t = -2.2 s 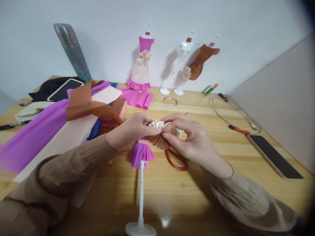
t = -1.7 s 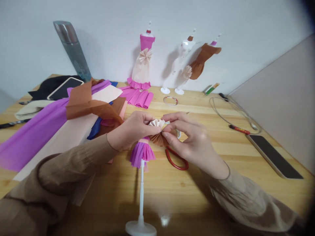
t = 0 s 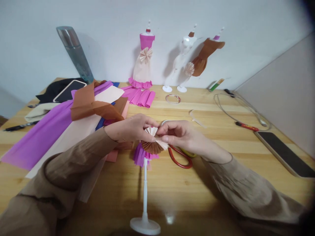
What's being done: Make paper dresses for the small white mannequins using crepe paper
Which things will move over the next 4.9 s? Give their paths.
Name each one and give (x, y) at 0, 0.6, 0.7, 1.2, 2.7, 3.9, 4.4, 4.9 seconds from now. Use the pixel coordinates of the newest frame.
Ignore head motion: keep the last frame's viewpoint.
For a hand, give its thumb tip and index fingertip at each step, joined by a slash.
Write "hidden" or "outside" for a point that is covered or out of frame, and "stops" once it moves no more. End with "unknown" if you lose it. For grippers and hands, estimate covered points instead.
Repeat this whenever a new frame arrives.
cream and brown pleated paper rosette: (154, 140) (154, 142) (155, 142) (156, 140) (156, 135) (158, 131) stops
left hand: (155, 140)/(161, 141) (155, 142)/(161, 138) (156, 142)/(163, 136) (158, 142)/(163, 135) (159, 141)/(160, 143) (159, 130)/(153, 134) (159, 134)/(150, 136) (160, 130)/(155, 135)
right hand: (158, 140)/(160, 138) (157, 133)/(159, 132) (156, 132)/(157, 131) (155, 132)/(156, 132) (159, 133)/(157, 127) (162, 132)/(169, 137) (167, 131)/(166, 129) (162, 136)/(156, 115)

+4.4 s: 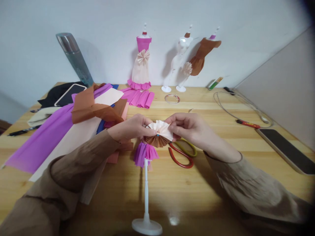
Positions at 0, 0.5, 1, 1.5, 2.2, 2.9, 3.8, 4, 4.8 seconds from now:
cream and brown pleated paper rosette: (158, 134) (158, 131) (157, 131) (160, 126) (160, 125) (160, 123) (158, 118) (157, 117) (159, 119)
scissors with red and yellow handles: (179, 149) (179, 149) (179, 149) (179, 149) (179, 149) (179, 149) (180, 144) (191, 140) hidden
left hand: (158, 135)/(150, 137) (159, 131)/(154, 136) (160, 129)/(158, 133) (169, 125)/(166, 125) (161, 124)/(166, 125) (167, 126)/(164, 125) (164, 121)/(162, 119) (163, 120)/(163, 118) (160, 125)/(159, 124)
right hand: (166, 131)/(165, 130) (161, 137)/(155, 116) (160, 135)/(154, 115) (165, 128)/(160, 108) (166, 126)/(160, 107) (164, 126)/(161, 106) (180, 146)/(173, 133) (191, 140)/(185, 133) unknown

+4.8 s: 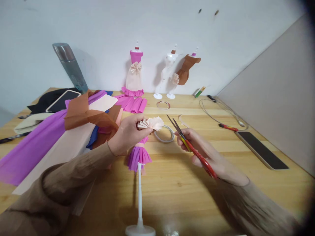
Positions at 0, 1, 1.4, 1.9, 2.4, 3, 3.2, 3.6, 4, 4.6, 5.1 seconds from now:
cream and brown pleated paper rosette: (151, 125) (153, 130) (153, 131) (153, 129) (153, 125) (156, 132) (157, 134) (157, 138) stops
scissors with red and yellow handles: hidden (186, 149) (188, 150) (187, 149) (177, 153) (191, 145) (191, 151) (187, 153) stops
left hand: (152, 130)/(151, 129) (153, 132)/(154, 132) (153, 131)/(155, 132) (152, 131)/(154, 132) (158, 126)/(159, 124) (161, 136)/(161, 136) (161, 139)/(161, 139) (161, 143)/(159, 144) (161, 143)/(158, 144) (159, 142)/(156, 145) unknown

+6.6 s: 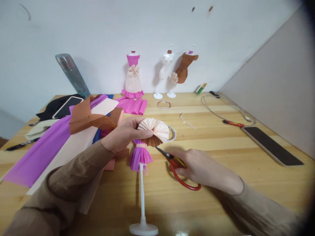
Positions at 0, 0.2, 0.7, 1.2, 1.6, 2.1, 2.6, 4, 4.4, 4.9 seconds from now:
cream and brown pleated paper rosette: (153, 132) (154, 132) (156, 135) (148, 138) (145, 140) (148, 141) (146, 141) (141, 147) stops
scissors with red and yellow handles: (176, 164) (174, 171) stops
left hand: (159, 135)/(156, 136) (158, 134)/(157, 134) (159, 129)/(158, 137) (147, 135)/(147, 135) (145, 139)/(145, 136) (148, 145)/(151, 137) (147, 143)/(148, 139) (136, 139)/(134, 140) (138, 142)/(132, 145) (140, 145)/(132, 145)
right hand: (181, 167)/(169, 159) (178, 163)/(174, 160) (159, 142)/(153, 127) (151, 144)/(146, 133) (149, 139)/(149, 121) (146, 142)/(145, 128) (150, 136)/(145, 135) (145, 145)/(144, 138) (145, 145)/(148, 140) (145, 148)/(150, 145)

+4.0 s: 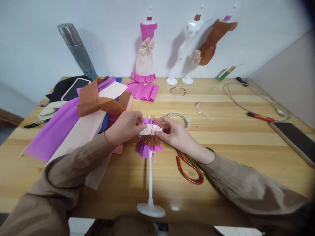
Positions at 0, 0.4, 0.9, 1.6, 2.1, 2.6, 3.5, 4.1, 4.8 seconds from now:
left hand: (145, 126)/(143, 127) (147, 129)/(141, 131) (149, 132)/(141, 132) (151, 131)/(141, 128) (152, 132)/(142, 128) (151, 130)/(142, 127) (149, 130)/(143, 128) stops
right hand: (155, 133)/(154, 125) (155, 133)/(158, 127) (155, 135)/(160, 133) (154, 132)/(162, 132) (154, 133)/(162, 132) (154, 131)/(162, 131) (155, 131)/(156, 136) stops

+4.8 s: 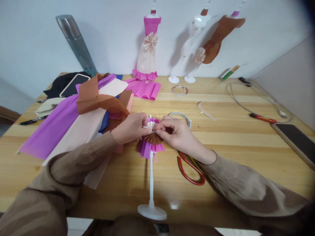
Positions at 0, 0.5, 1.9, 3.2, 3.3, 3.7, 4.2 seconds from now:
left hand: (150, 131)/(144, 128) (148, 122)/(144, 125) (151, 122)/(147, 124) (145, 117)/(150, 118) (143, 114)/(147, 114) (146, 126)/(134, 135) (147, 137)/(138, 148)
right hand: (157, 129)/(157, 134) (158, 125)/(161, 126) (159, 125)/(163, 130) (160, 123)/(162, 127) (162, 122)/(164, 125) (165, 158)/(178, 165) (142, 166)/(152, 172)

